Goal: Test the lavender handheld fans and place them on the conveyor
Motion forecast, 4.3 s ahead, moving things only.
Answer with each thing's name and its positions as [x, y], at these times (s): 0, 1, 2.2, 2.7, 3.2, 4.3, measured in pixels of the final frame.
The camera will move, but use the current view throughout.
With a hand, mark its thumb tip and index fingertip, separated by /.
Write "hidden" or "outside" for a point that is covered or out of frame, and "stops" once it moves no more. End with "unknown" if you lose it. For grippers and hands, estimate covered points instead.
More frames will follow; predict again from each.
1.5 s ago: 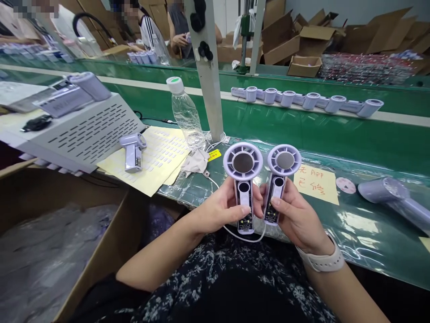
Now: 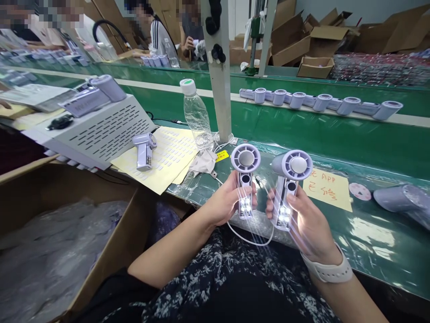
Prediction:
lavender handheld fan: [245, 177] [167, 195] [207, 181] [269, 183] [287, 189] [274, 188]
lavender handheld fan: [290, 184] [183, 185] [242, 166] [313, 199] [340, 209] [308, 198]
white wiping cloth: [204, 162] [197, 153] hidden [246, 155] stops
left hand: [258, 188]/[249, 181] [142, 186]/[184, 199] [194, 184]/[223, 188] [260, 183]/[281, 173] [304, 204]/[294, 182] [274, 185]/[265, 179]
right hand: [283, 193]/[279, 187] [205, 152]/[206, 157] [237, 184]/[235, 171] [316, 200]/[301, 188] [341, 194]/[322, 208] [311, 189]/[300, 181]

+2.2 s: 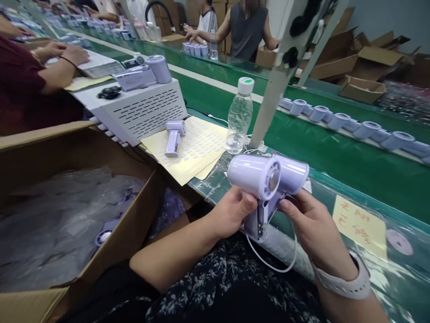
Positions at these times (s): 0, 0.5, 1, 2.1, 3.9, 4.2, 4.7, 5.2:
lavender handheld fan: [255, 191] [334, 216] [352, 227] [325, 218] [301, 196] [320, 238] [339, 259] [327, 266]
lavender handheld fan: [286, 182] [383, 248] [410, 267] [357, 238] hidden [389, 282] [405, 304] [395, 307]
left hand: [252, 195]/[265, 201] [329, 215]/[345, 206] [382, 255]/[355, 220] [339, 219]/[308, 203] [336, 183]/[299, 124] [344, 252]/[318, 190] [326, 261]/[379, 252] [321, 260]/[328, 275]
right hand: [280, 200]/[273, 184] [392, 252]/[365, 230] [409, 249]/[389, 260] [364, 229]/[349, 215] unknown

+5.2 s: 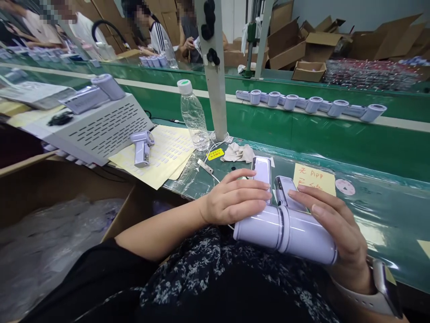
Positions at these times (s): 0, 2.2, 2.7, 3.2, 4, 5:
lavender handheld fan: [142, 147] [142, 147] [142, 147] [142, 147] [194, 161] [198, 143]
lavender handheld fan: hidden [60, 271] hidden hidden [145, 164] [157, 148]
white charging cable: [233, 232] [233, 232] [233, 232] [233, 232] [233, 232] [249, 235]
left hand: [257, 212]/[258, 219] [251, 177]/[255, 158] [99, 190]/[101, 192] unknown

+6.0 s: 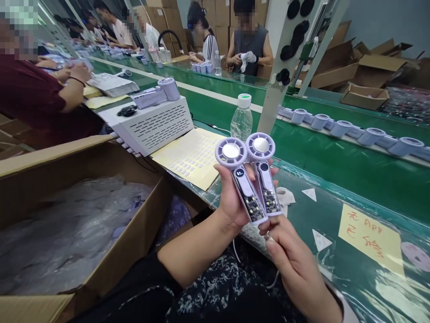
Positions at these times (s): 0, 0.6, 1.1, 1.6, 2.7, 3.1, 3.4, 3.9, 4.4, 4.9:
lavender handheld fan: [264, 170] [270, 174] [257, 190] [283, 236] [274, 236] [298, 220] [347, 211] [351, 218] [348, 224] [350, 223]
lavender handheld fan: [239, 176] [248, 185] [232, 194] [263, 220] [252, 221] [292, 178] [278, 186] [290, 197] [288, 201] [291, 205]
white charging cable: [259, 282] [264, 275] [290, 276] stops
white wiping cloth: [285, 197] [285, 197] [282, 196] [303, 197] [282, 171] [297, 188] [314, 208] stops
left hand: [219, 162]/[255, 181] [222, 179]/[259, 190] [211, 184]/[247, 205] [241, 207]/[270, 241] [238, 194]/[257, 238] [272, 230]/[273, 206] [286, 209]/[283, 185] [301, 229]/[290, 206] [298, 217]/[288, 203] [302, 223]/[289, 212]
right hand: [266, 226]/[262, 242] [280, 220]/[274, 244] [292, 185]/[283, 189] [291, 195]/[277, 187] [270, 169]/[264, 166] [290, 221]/[280, 197] [340, 230]/[330, 210] [340, 238]/[336, 218] [342, 239]/[333, 225] [341, 234]/[334, 223]

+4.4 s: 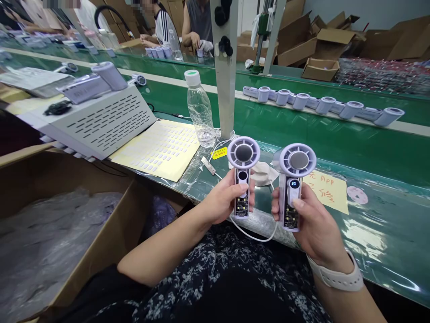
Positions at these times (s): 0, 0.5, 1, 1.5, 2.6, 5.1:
lavender handheld fan: [294, 181] [295, 179] [298, 180] [302, 191] [300, 194] hidden
lavender handheld fan: [243, 172] [247, 176] [244, 173] [262, 176] [263, 187] [228, 188]
left hand: [252, 184]/[249, 176] [256, 190]/[250, 183] [257, 188]/[250, 179] [251, 175]/[253, 171] [261, 195]/[262, 174] [244, 155]/[227, 124]
right hand: [290, 195]/[286, 186] [289, 191]/[287, 184] [294, 190]/[287, 185] [312, 184]/[286, 185] [301, 182]/[291, 177] unknown

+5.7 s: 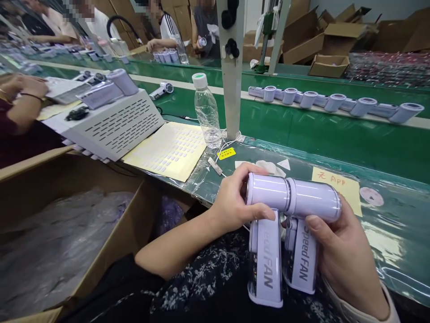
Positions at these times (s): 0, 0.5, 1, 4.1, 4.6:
lavender handheld fan: [309, 224] [286, 247] [278, 217] hidden hidden
lavender handheld fan: [267, 226] [271, 200] hidden hidden hidden
pair of lavender handheld fans: hidden hidden hidden [123, 217] [79, 198]
left hand: [281, 218]/[265, 177] [291, 226]/[267, 172] [270, 163]/[272, 173] [141, 208]/[139, 216] [82, 182]/[91, 192]
right hand: [304, 212]/[313, 189] [285, 228]/[284, 183] [260, 219]/[270, 192] unknown

